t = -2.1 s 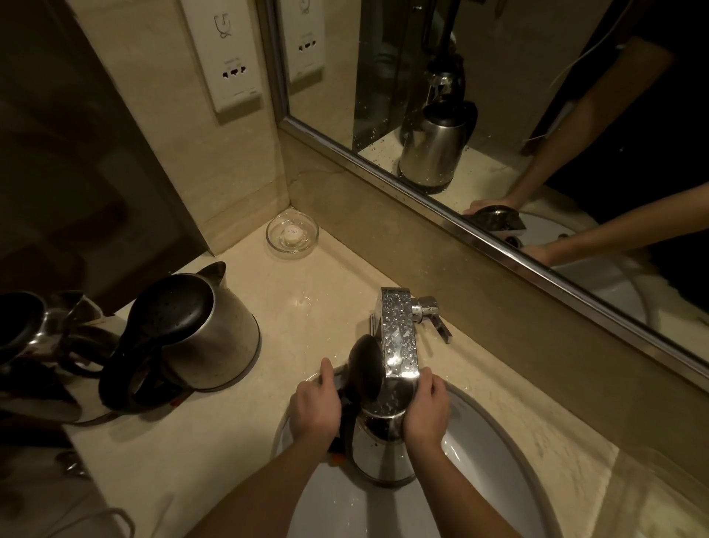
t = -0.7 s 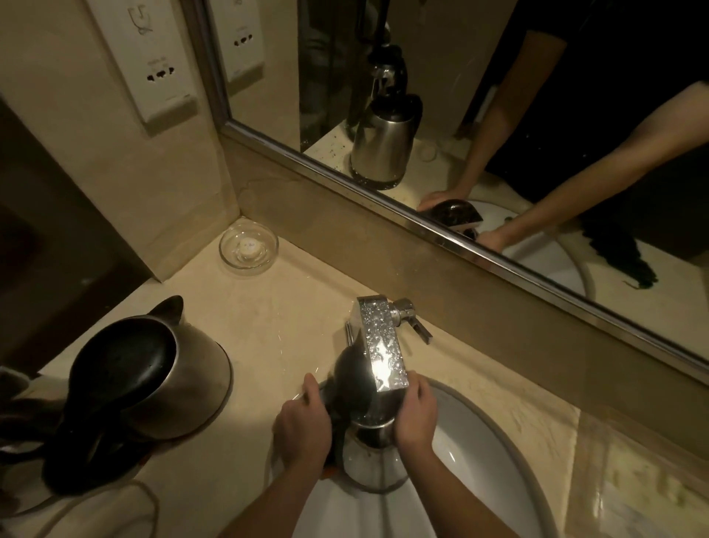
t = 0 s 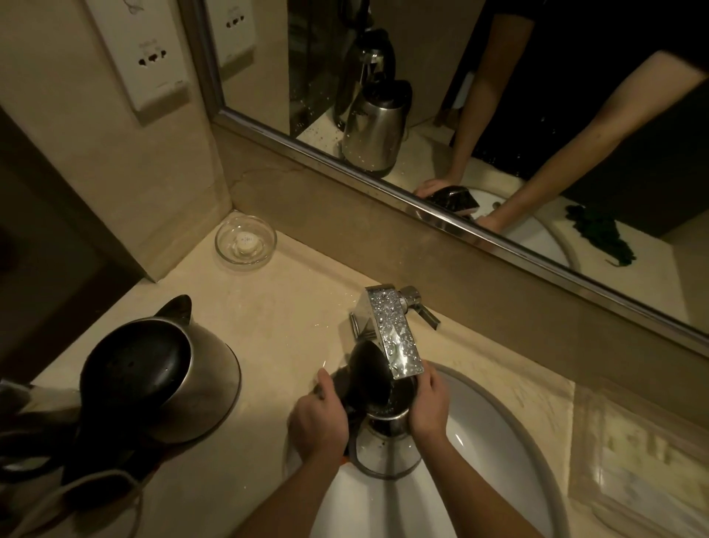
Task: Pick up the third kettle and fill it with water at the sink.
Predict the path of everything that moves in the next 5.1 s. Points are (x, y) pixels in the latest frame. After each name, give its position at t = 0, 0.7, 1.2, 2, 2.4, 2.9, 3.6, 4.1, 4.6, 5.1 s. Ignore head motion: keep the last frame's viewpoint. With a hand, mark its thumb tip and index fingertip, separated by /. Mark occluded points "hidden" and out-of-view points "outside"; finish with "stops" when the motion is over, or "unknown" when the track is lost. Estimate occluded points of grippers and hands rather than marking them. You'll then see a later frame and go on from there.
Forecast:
steel electric kettle with black lid: (382, 419) (392, 415) (391, 416) (384, 418) (384, 418) (384, 420) (392, 424) (389, 425) (395, 435) (396, 461)
left hand: (319, 368)/(332, 399) (323, 370)/(342, 397) (323, 376)/(343, 404) (320, 375)/(318, 391) (323, 373)/(326, 392) (323, 371)/(335, 403) (321, 377)/(337, 412) (321, 379)/(336, 413) (326, 387)/(342, 430) (329, 407)/(343, 454)
right hand: (421, 363)/(402, 366) (422, 352)/(408, 361) (425, 353)/(409, 363) (424, 358)/(404, 370) (425, 360)/(404, 372) (425, 361)/(405, 373) (446, 335)/(443, 315) (434, 339)/(429, 321) (444, 369)/(417, 374) (446, 391)/(431, 391)

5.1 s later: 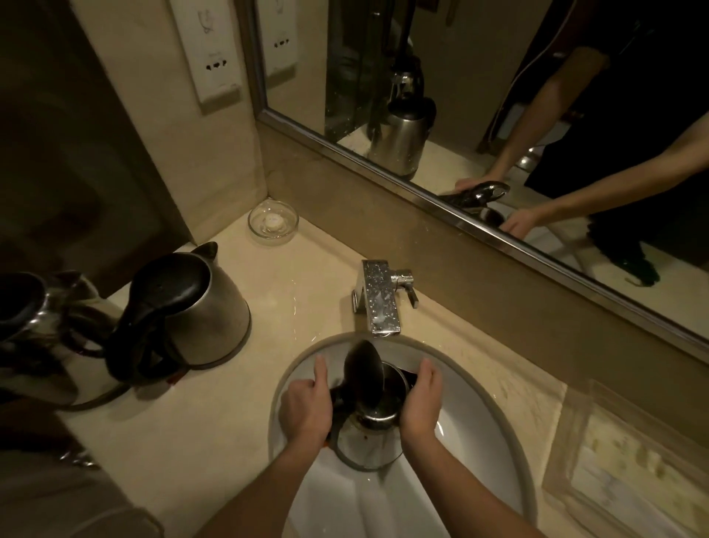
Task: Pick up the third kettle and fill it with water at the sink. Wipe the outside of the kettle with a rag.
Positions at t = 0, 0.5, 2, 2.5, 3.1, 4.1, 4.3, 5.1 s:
steel electric kettle with black lid: (370, 415) (357, 426) (168, 481) (167, 476) (174, 477) outside outside outside
left hand: (317, 356)/(323, 400) (264, 354)/(282, 409) (97, 396)/(122, 448) (110, 396)/(125, 442) (120, 420)/(127, 474) outside outside outside
right hand: (425, 361)/(414, 364) (427, 348)/(413, 348) (264, 398)/(285, 385) (254, 390)/(297, 385) (283, 397)/(284, 402) (360, 491)/(350, 488) (381, 511)/(370, 502) outside

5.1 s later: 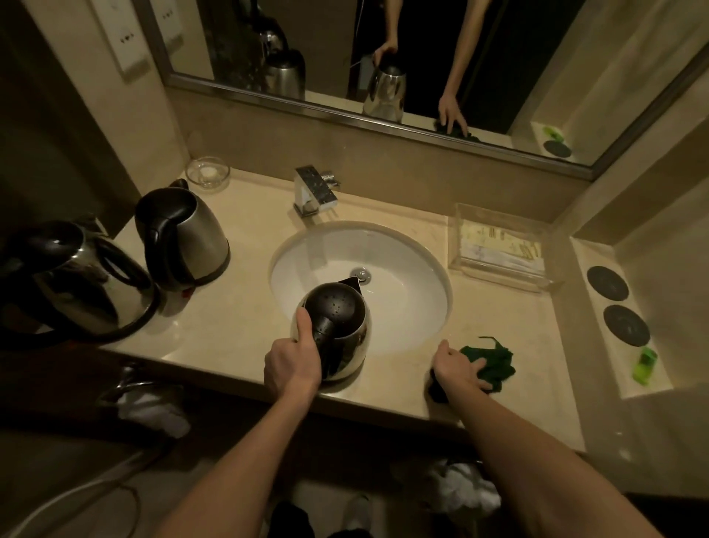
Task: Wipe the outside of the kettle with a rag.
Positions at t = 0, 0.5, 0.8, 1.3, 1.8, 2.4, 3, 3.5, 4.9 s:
steel electric kettle with black lid: (336, 329) (335, 329) (333, 328) (293, 312) (256, 293) (222, 283) (217, 281) (216, 279) (212, 286)
dark green rag: (483, 365) (423, 353) (368, 337) (318, 346) (273, 308) (256, 317) (244, 312) (246, 319) (258, 318)
left hand: (299, 309)/(309, 351) (297, 309)/(309, 352) (291, 310)/(308, 352) (244, 301)/(269, 340) (204, 280)/(230, 316) (164, 263)/(194, 303) (148, 264)/(179, 287) (158, 260)/(185, 289) (163, 257)/(177, 291)
right hand: (444, 345)/(446, 361) (451, 321)/(430, 338) (394, 296)/(366, 316) (339, 296)/(311, 319) (283, 256)/(272, 276) (278, 259)/(253, 294) (253, 256)/(250, 284) (264, 274)/(244, 295) (269, 263)/(251, 291)

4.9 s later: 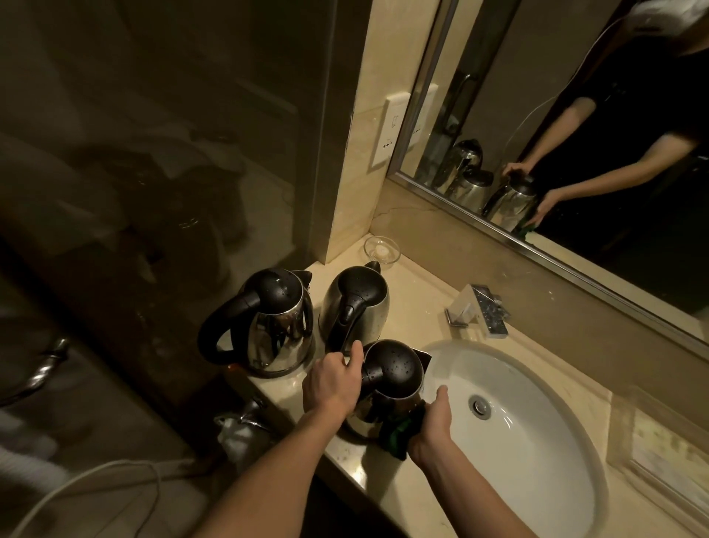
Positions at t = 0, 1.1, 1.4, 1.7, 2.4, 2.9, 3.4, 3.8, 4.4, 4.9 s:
dark green rag: (401, 432) (428, 414) (436, 387) (432, 392) (420, 359) (414, 354) (398, 348) (390, 343) (402, 355) (430, 407)
left hand: (355, 339)/(352, 376) (359, 336)/(348, 371) (361, 336)/(348, 368) stops
right hand: (438, 384)/(401, 397) (455, 356)/(414, 373) (452, 333)/(411, 357) (439, 338)/(402, 362) (418, 318)/(390, 350) (415, 316)/(389, 350) (383, 315)/(367, 355) (379, 310)/(367, 353) (398, 320)/(373, 353) (457, 363)/(418, 367)

